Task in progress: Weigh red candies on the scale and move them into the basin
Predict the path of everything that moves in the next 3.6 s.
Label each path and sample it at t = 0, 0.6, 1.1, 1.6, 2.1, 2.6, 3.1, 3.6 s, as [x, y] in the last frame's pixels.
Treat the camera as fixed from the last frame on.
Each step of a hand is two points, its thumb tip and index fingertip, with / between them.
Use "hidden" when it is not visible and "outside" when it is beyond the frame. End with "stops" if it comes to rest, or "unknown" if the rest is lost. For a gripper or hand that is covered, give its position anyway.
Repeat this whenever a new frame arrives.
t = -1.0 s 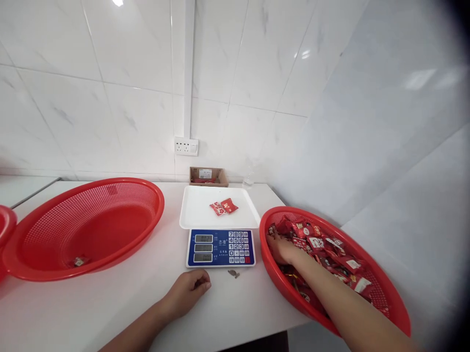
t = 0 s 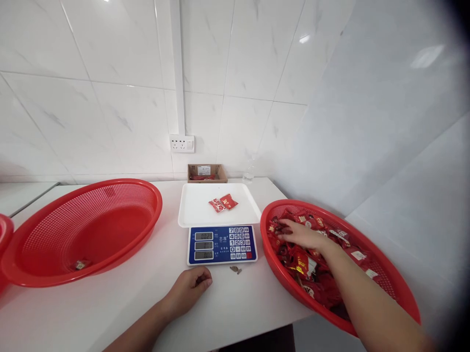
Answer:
red candy packet with white spots: hidden hidden [283, 221] [244, 207] [233, 218] stops
right hand: [279, 236]/[275, 223] [280, 232]/[276, 224] [284, 225]/[280, 217] [241, 210]/[241, 206] [278, 209]/[276, 200] [287, 221]/[282, 214] [289, 221]/[285, 215] [273, 249]/[266, 230]

